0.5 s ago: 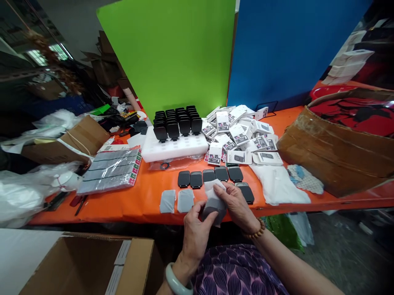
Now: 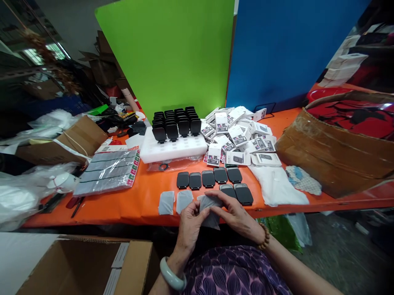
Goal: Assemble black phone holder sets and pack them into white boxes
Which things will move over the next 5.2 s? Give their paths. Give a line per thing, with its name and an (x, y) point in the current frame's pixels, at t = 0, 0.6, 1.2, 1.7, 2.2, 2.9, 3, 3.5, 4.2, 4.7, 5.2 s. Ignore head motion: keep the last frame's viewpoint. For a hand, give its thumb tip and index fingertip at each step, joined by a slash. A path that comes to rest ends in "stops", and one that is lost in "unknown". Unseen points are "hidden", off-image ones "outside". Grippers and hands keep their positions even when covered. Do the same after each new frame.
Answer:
black phone holder plate: (209, 208) (200, 203) (202, 196) stops
translucent white sleeve: (209, 210) (200, 203) (202, 196) stops
black phone holder plate: (227, 190) (227, 190) (227, 190) (227, 190) (227, 190) (227, 190) (227, 190) (227, 190) (227, 190) (229, 195) (229, 201)
translucent white sleeve: hidden hidden hidden hidden (283, 174) (214, 213) (217, 227) (219, 222) (215, 215) (218, 219) (222, 218)
left hand: (212, 207)/(211, 205) (196, 216)/(191, 214) (206, 216)/(203, 214) (206, 214)/(204, 214) (216, 212)/(214, 212) (217, 201)/(217, 204) (216, 203)/(217, 205) (213, 204)/(211, 210) (211, 221)/(214, 225) (213, 221)/(215, 223) (222, 216)/(222, 221)
right hand: (212, 207)/(206, 196) (204, 196)/(201, 191) (220, 182)/(219, 183) (274, 177)/(270, 175) (286, 169)/(286, 174) (219, 221)/(216, 222) (222, 210)/(224, 196) (218, 205)/(221, 214) (232, 198)/(227, 189) (231, 191)/(230, 186) (229, 201)/(227, 194)

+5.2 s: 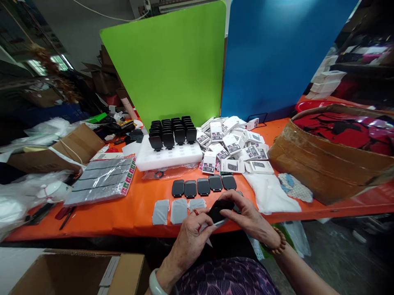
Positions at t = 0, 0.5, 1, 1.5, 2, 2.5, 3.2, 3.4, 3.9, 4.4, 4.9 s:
black phone holder plate: (220, 210) (221, 217) (217, 216) (215, 209) (210, 225) (209, 218) (212, 212) (215, 203) (217, 200) stops
translucent white sleeve: (213, 228) (213, 232) (216, 216) (214, 207) (211, 218) (210, 219) (212, 212) (215, 203) (217, 200) stops
left hand: (214, 226)/(215, 231) (217, 218)/(212, 223) (212, 212)/(209, 216) (205, 214)/(202, 206) (208, 214)/(207, 213) (207, 212)/(207, 210) (210, 209)/(204, 206) (207, 211)/(200, 207) (209, 212)/(205, 209) (216, 210)/(213, 209) (220, 207)/(217, 208)
right hand: (221, 210)/(219, 202) (217, 223)/(213, 201) (219, 213)/(210, 204) (219, 192)/(219, 203) (215, 190)/(215, 200) (210, 221)/(206, 205) (215, 211)/(217, 200) (218, 203)/(218, 194) (225, 193)/(223, 187) (264, 182)/(262, 182) (271, 180)/(272, 183)

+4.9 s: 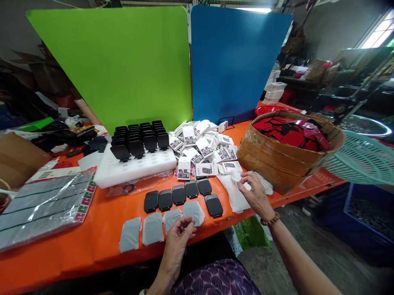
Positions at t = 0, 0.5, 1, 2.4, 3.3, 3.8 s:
black phone holder plate: (214, 205) (214, 205) (214, 205) (215, 207) (209, 224) (207, 239)
translucent white sleeve: (237, 182) (188, 225) (189, 241) (202, 248) (201, 247) (207, 260)
left hand: (194, 221)/(193, 220) (188, 214)/(196, 221) (189, 224)/(195, 229) (197, 247)/(199, 254) (204, 235)/(202, 240) (205, 231)/(201, 240)
right hand: (240, 183)/(241, 185) (200, 230)/(198, 228) (194, 226)/(200, 239) (215, 211)/(215, 200) (207, 228)/(205, 220) (201, 236)/(200, 229)

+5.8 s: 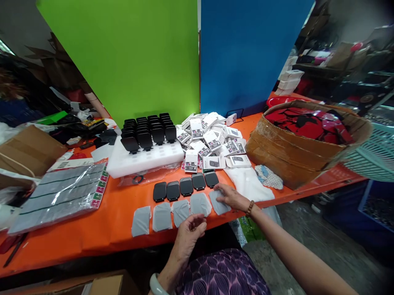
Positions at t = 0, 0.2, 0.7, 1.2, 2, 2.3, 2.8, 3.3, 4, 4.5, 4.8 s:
black phone holder plate: (159, 192) (159, 192) (159, 192) (159, 192) (159, 192) (159, 192) (159, 192) (158, 196) (161, 206) (181, 224) (184, 226)
translucent white sleeve: hidden hidden hidden (238, 174) (230, 285) outside (186, 263) (155, 248) (161, 233) (176, 227) (180, 226)
left hand: (208, 221)/(205, 217) (209, 222)/(207, 218) (208, 221)/(207, 218) (205, 213)/(205, 209) (220, 255)/(217, 254) (216, 257)/(213, 255) (186, 249)/(183, 256) (155, 247)/(158, 246) (160, 232)/(162, 235) (181, 224)/(180, 229) (177, 216)/(178, 220)
right hand: (219, 198)/(213, 191) (219, 198)/(215, 193) (247, 178)/(244, 176) (241, 181)/(242, 183) (222, 260)/(212, 222) (224, 248)/(226, 253) (193, 230)/(204, 237) (160, 204)/(156, 190) (160, 203)/(164, 196) (184, 219)/(181, 206) (182, 213)/(183, 213)

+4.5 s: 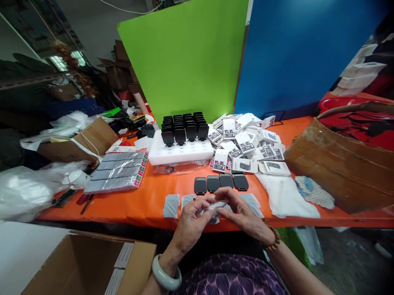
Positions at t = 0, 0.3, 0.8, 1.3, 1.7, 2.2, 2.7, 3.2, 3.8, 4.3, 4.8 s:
black phone holder plate: (214, 212) (218, 214) (212, 215) (209, 208) (205, 204) (177, 184) stops
translucent white sleeve: (214, 212) (218, 212) (212, 206) (209, 209) (205, 204) (177, 184) stops
translucent white sleeve: hidden hidden hidden hidden hidden hidden hidden hidden hidden (280, 183) (239, 188)
left hand: (215, 211)/(214, 217) (213, 204)/(213, 208) (217, 218)/(214, 211) (210, 206)/(209, 201) (206, 198)/(200, 193) (176, 178)/(171, 175) (174, 182)/(170, 179) (179, 186)/(174, 178) (202, 187)/(198, 179) (213, 194)/(209, 186) (243, 196)/(237, 188)
right hand: (217, 209)/(214, 197) (217, 202)/(216, 204) (215, 190)/(214, 197) (213, 209)/(208, 201) (208, 199)/(210, 192) (282, 181)/(280, 184) (278, 183)/(277, 186) (286, 180)/(287, 182) (284, 189)/(282, 190) (289, 183)/(287, 185) (252, 198)/(250, 199)

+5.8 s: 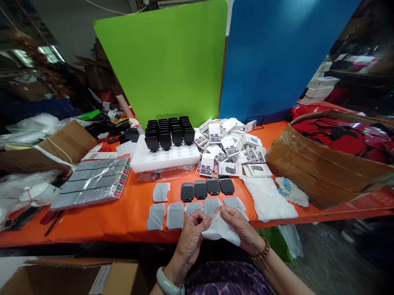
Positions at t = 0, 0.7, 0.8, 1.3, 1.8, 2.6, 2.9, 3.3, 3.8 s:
black phone holder plate: (187, 192) (187, 192) (186, 193) (187, 189) (203, 208) (202, 217) (195, 222) (191, 216) (182, 191)
translucent white sleeve: (220, 229) (189, 219) (190, 221) (186, 219) (196, 225) (197, 211) (195, 213) (191, 217) (182, 191)
left hand: (212, 217)/(205, 226) (182, 232)/(185, 235) (180, 235)/(185, 236) (178, 227)/(182, 229) (196, 224)/(196, 230) (191, 220)/(189, 212) (197, 220)/(195, 213) (191, 212)/(191, 209) (180, 186)/(177, 185)
right hand: (221, 210)/(219, 219) (191, 197)/(190, 188) (189, 200)/(187, 186) (188, 188)/(187, 184) (202, 212)/(201, 206) (201, 194)/(206, 206) (198, 194)/(198, 203) (193, 210)/(188, 205) (229, 192)/(228, 190)

